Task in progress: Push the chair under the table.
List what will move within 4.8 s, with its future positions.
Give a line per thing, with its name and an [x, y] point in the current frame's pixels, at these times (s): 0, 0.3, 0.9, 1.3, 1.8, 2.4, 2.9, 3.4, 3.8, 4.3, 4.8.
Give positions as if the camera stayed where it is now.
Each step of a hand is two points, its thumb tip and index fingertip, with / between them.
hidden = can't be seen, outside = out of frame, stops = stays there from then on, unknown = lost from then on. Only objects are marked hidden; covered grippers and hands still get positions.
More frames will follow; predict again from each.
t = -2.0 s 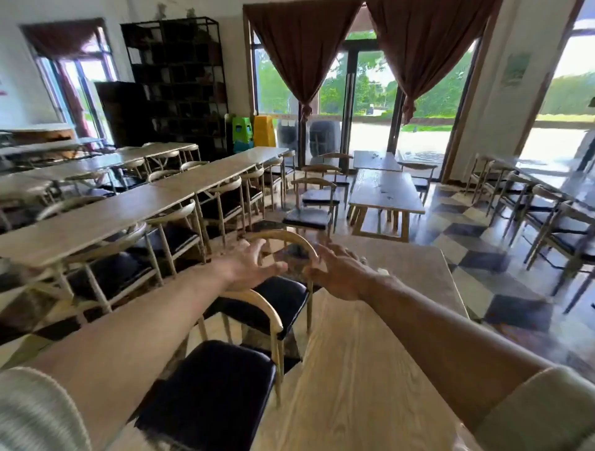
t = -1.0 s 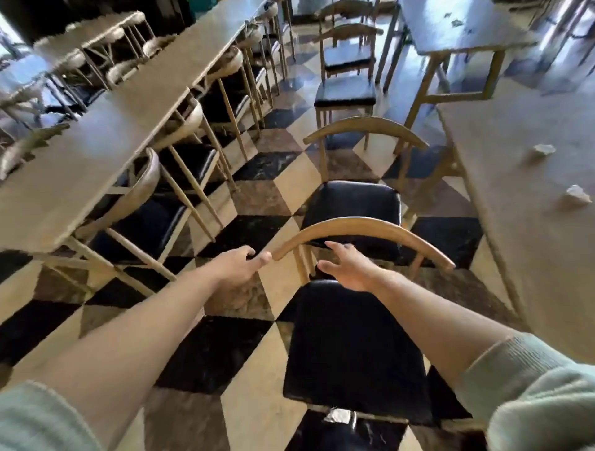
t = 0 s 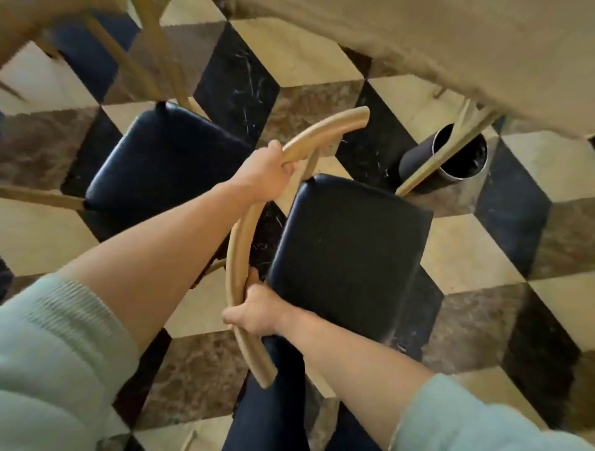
wooden chair with black seat: [335, 251] [335, 231] [334, 171] [372, 151] [385, 149] [375, 126] stops
wooden chair with black seat: [153, 163] [153, 163] [153, 163] [153, 163] [153, 163] [153, 163] [146, 182] [137, 164] [171, 106] [207, 73] [274, 97]
left hand: [293, 161]/[283, 160] [258, 167]/[245, 167] [277, 179]/[263, 184] [352, 146]/[347, 164] [378, 115]/[358, 149] [108, 113]/[115, 139] outside outside outside outside/[88, 36] outside/[10, 19]
right hand: [216, 317]/[234, 282] [256, 337]/[255, 291] [390, 260]/[382, 253] [478, 195]/[475, 195] [476, 191]/[457, 180] [220, 120]/[216, 126] [14, 107]/[12, 114] outside outside/[11, 117] [201, 79]/[181, 57] [73, 20]/[84, 3]

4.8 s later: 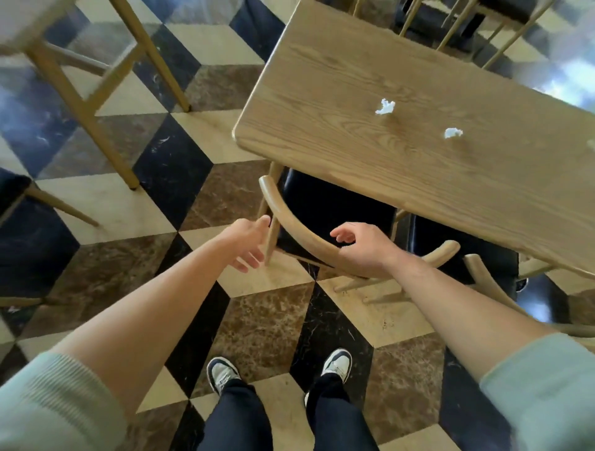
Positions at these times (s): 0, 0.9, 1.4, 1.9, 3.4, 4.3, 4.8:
wooden chair with black seat: [11, 195] [11, 195] outside outside outside outside outside
left hand: [266, 216]/[262, 244] outside outside outside outside outside outside
right hand: [331, 253]/[328, 235] outside outside outside outside outside outside

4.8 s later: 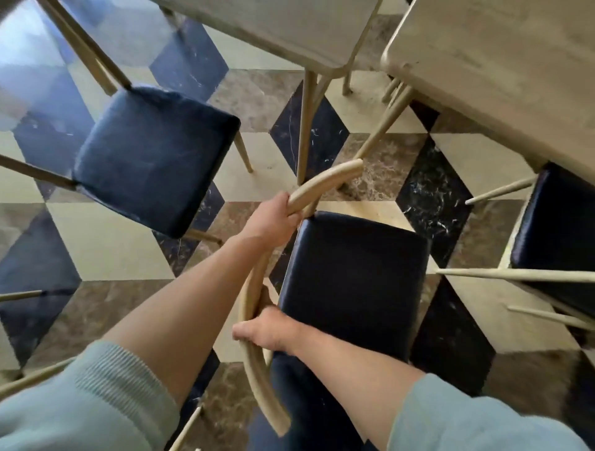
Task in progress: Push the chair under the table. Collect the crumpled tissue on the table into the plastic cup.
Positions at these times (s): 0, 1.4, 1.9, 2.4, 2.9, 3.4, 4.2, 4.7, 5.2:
wooden chair with black seat: [344, 284] [445, 172] [419, 170] [419, 170] [419, 170] [419, 170] [419, 170] [419, 170] hidden
wooden chair with black seat: [149, 158] [149, 158] [149, 158] [149, 158] [158, 152] [175, 145] [239, 129] [254, 140] [254, 140]
left hand: [298, 213]/[296, 208] [386, 194]/[379, 178] [59, 152]/[65, 153] outside outside outside [89, 44]/[93, 58] [63, 12]/[57, 38] outside
right hand: [228, 335]/[243, 330] [450, 209]/[455, 194] [201, 134]/[206, 143] [48, 71]/[50, 80] outside outside [189, 117]/[175, 106] [134, 52]/[123, 51] outside

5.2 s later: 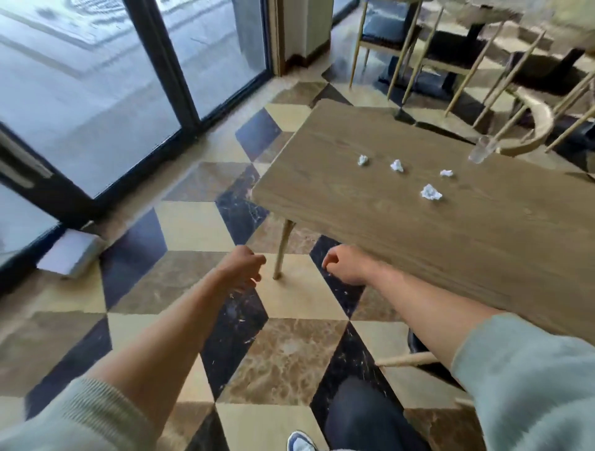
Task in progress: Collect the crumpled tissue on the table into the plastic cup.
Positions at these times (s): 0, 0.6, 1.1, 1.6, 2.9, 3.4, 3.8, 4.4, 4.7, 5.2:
wooden chair with black seat: [525, 126] [525, 126] [525, 126] [525, 126] [525, 126] [492, 108] [494, 120] [493, 123] [478, 130] [420, 123]
left hand: [263, 260]/[261, 272] [158, 140]/[159, 150] [194, 61]/[194, 66] [286, 33]/[282, 37] [498, 46]/[493, 52] [556, 103]/[557, 122] [522, 137]/[526, 149] [531, 135]/[535, 147] [517, 130]/[524, 145] [465, 121]/[466, 131]
right hand: [329, 266]/[324, 272] [194, 148]/[190, 154] [228, 77]/[230, 86] [302, 54]/[298, 57] [495, 67]/[490, 71] [553, 100]/[542, 119] [542, 112]/[524, 129] [515, 98]/[513, 115] [468, 100]/[471, 108] [391, 99]/[391, 105]

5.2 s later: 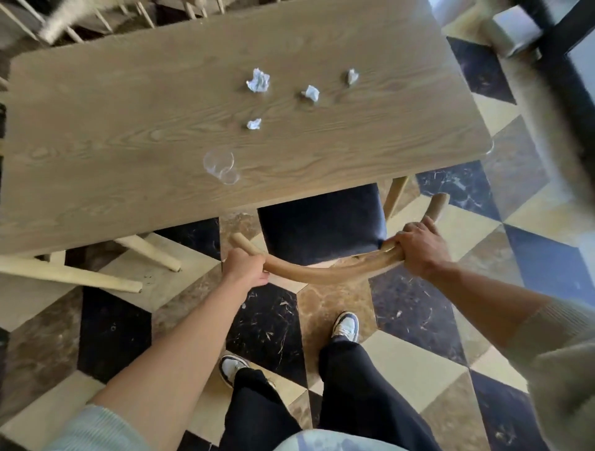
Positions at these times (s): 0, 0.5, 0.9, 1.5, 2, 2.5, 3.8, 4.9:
wooden chair with black seat: [325, 234] [339, 233] [283, 222] [283, 222] [283, 222] [283, 222] [283, 222] hidden
clear plastic cup: [221, 166] [221, 166] [213, 141] [192, 136] [205, 146] [213, 136] [163, 163] outside
large crumpled white tissue: [258, 81] [258, 81] [258, 81] [258, 81] [258, 81] [258, 81] [173, 164] hidden
crumpled white tissue: [352, 77] [352, 77] [352, 77] [325, 79] hidden hidden hidden hidden
small crumpled white tissue: [254, 124] [254, 124] [254, 124] [254, 124] [228, 117] [208, 126] hidden hidden
left hand: [261, 264]/[253, 259] [244, 223]/[239, 236] [227, 145]/[204, 127] [200, 142]/[195, 107] [218, 151]/[198, 128] [225, 139]/[207, 118] [172, 166]/[156, 144] outside
right hand: [399, 251]/[390, 244] [417, 246]/[397, 249] [359, 181]/[361, 185] [300, 75]/[312, 82] [221, 118]/[217, 112] [219, 106]/[202, 106] [156, 147]/[137, 153] outside

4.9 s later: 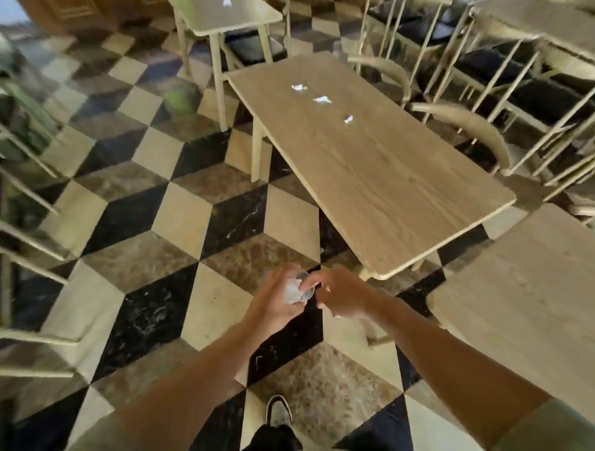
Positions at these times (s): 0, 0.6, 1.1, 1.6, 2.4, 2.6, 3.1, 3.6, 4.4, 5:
clear plastic cup: [297, 289] [283, 146] [283, 95] [245, 63] [203, 47] [184, 44] [139, 17] outside outside outside
twisted white tissue: [349, 119] [349, 119] [348, 115] [265, 65] hidden hidden hidden hidden hidden hidden
twisted white tissue: [322, 99] [322, 99] [322, 99] [265, 68] hidden hidden hidden hidden hidden hidden
twisted white tissue: [298, 87] [298, 87] [298, 87] [263, 70] hidden hidden hidden hidden hidden hidden
left hand: [303, 303]/[300, 272] [287, 151]/[286, 134] [285, 100]/[286, 87] [247, 67]/[248, 56] [210, 51]/[205, 42] [190, 46]/[186, 39] [144, 19]/[137, 13] [140, 0]/outside outside outside
right hand: [326, 286]/[303, 289] [334, 155]/[330, 154] [355, 111]/[355, 122] [263, 68]/[263, 68] [202, 36]/[197, 39] [183, 32]/[178, 32] outside/[130, 2] outside outside/[225, 2] outside

